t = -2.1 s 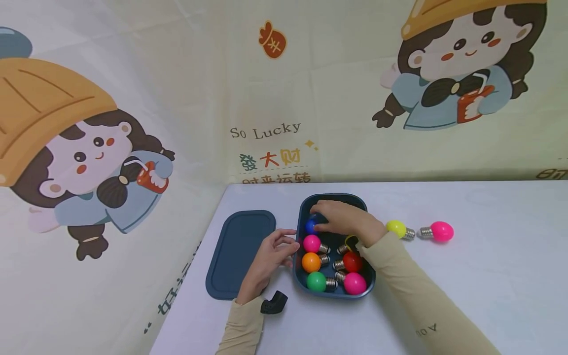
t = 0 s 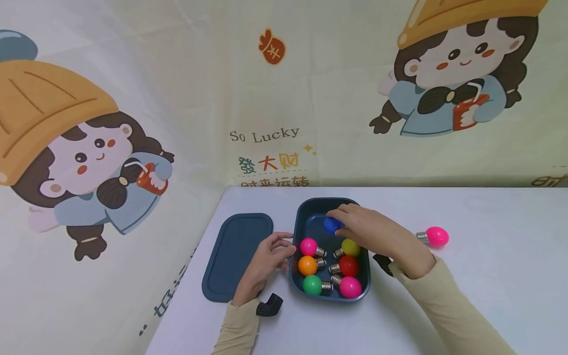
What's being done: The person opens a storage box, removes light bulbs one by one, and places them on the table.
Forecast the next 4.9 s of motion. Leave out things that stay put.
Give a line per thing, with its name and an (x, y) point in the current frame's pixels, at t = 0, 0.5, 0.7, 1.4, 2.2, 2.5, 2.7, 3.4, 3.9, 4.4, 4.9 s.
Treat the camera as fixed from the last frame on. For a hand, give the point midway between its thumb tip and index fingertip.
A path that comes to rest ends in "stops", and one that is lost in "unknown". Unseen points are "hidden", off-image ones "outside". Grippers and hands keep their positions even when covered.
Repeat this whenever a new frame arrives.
blue light bulb: (333, 225) (354, 230) (361, 232) (382, 244) (391, 253) stops
right hand: (334, 231) (357, 237) (364, 238) (385, 249) (397, 262) (397, 260) (398, 260) (398, 253) (388, 249) (371, 245) (354, 252)

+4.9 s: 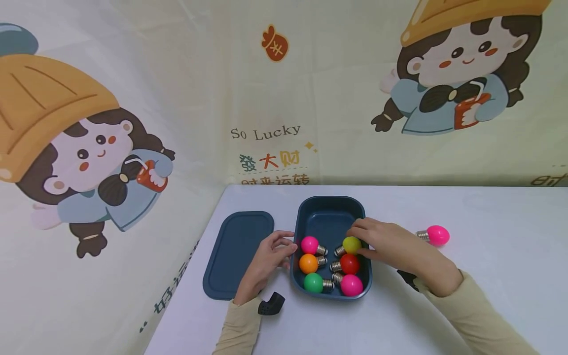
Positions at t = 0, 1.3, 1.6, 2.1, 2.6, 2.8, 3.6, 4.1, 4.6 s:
yellow light bulb: (350, 246) (347, 245) (346, 245) (345, 239) (357, 234) (368, 232) (413, 235) (433, 245) (442, 250)
right hand: (357, 250) (348, 251) (347, 249) (345, 245) (359, 243) (370, 241) (414, 245) (431, 253) (440, 259)

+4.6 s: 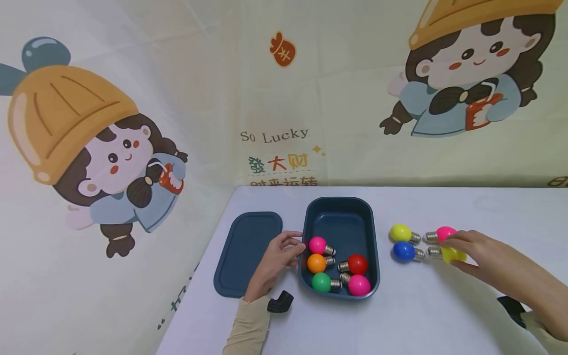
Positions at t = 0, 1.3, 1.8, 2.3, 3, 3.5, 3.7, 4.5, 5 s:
yellow light bulb: (450, 253) (455, 262) (457, 268) stops
right hand: (449, 262) (449, 264) (428, 256) (404, 246) (371, 245) (351, 247) (342, 246) (324, 250) (317, 250)

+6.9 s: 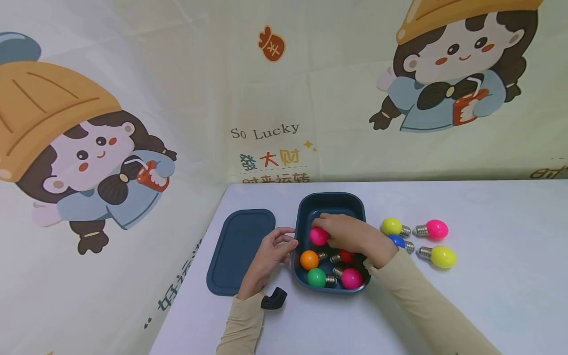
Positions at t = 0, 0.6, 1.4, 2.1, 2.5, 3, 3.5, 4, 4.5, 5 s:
pink light bulb: (319, 236) (330, 231) (356, 234) (378, 240) (385, 247) (394, 261) (398, 266) (398, 265) (398, 264) (398, 277)
right hand: (321, 238) (333, 238) (362, 239) (385, 249) (392, 255) (399, 272) (404, 277) (407, 276) (408, 273) (401, 262)

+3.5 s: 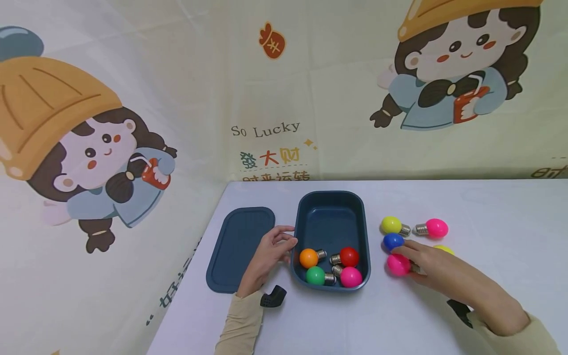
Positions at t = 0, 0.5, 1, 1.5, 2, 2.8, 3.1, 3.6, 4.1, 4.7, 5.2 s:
red light bulb: (347, 257) (347, 257) (347, 257) (347, 257) (347, 257) (347, 259) (345, 259) (341, 253) (341, 251) (356, 251) (368, 247)
right hand: (405, 274) (408, 274) (409, 270) (402, 260) (379, 257) (349, 265) (343, 265) (339, 261) (340, 257) (356, 260) (369, 258)

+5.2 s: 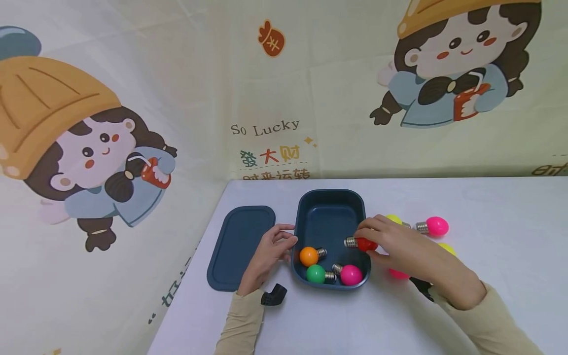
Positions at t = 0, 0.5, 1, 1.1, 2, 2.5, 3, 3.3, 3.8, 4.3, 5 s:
red light bulb: (365, 243) (385, 244) (406, 251) (408, 252) (440, 270) (442, 270) (445, 269) (446, 269) (445, 269) (445, 268) hidden
right hand: (365, 253) (385, 257) (405, 265) (407, 266) (438, 282) (443, 285) (446, 283) (446, 281) (445, 282) (436, 277) (398, 261)

